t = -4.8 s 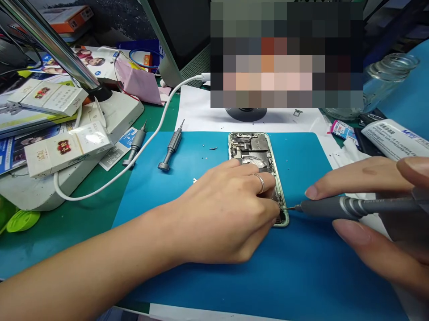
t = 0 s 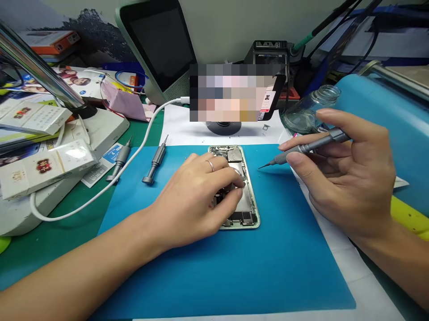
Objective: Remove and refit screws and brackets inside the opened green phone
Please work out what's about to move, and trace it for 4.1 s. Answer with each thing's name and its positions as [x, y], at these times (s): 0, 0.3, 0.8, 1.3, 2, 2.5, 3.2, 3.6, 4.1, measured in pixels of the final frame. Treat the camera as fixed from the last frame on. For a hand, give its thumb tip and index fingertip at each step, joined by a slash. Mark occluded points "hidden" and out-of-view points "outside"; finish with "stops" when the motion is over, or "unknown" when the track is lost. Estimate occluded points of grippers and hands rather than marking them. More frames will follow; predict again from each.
gray precision screwdriver: [310, 149] [317, 137] [294, 140] [291, 140] [293, 141] [290, 144] stops
left hand: [237, 187]/[239, 192] [241, 180]/[239, 174] [241, 174]/[240, 166] [236, 170]/[240, 171] [231, 169]/[236, 177] [230, 172]/[235, 180] [230, 172]/[235, 180] [230, 174]/[235, 180] [228, 178]/[235, 181]
right hand: [284, 158]/[316, 108] [294, 142]/[330, 81] [293, 133]/[307, 104] [286, 137]/[301, 107] [289, 138]/[308, 106] [286, 141]/[309, 105] [283, 143]/[306, 107] [281, 143]/[306, 104] [279, 145]/[306, 105]

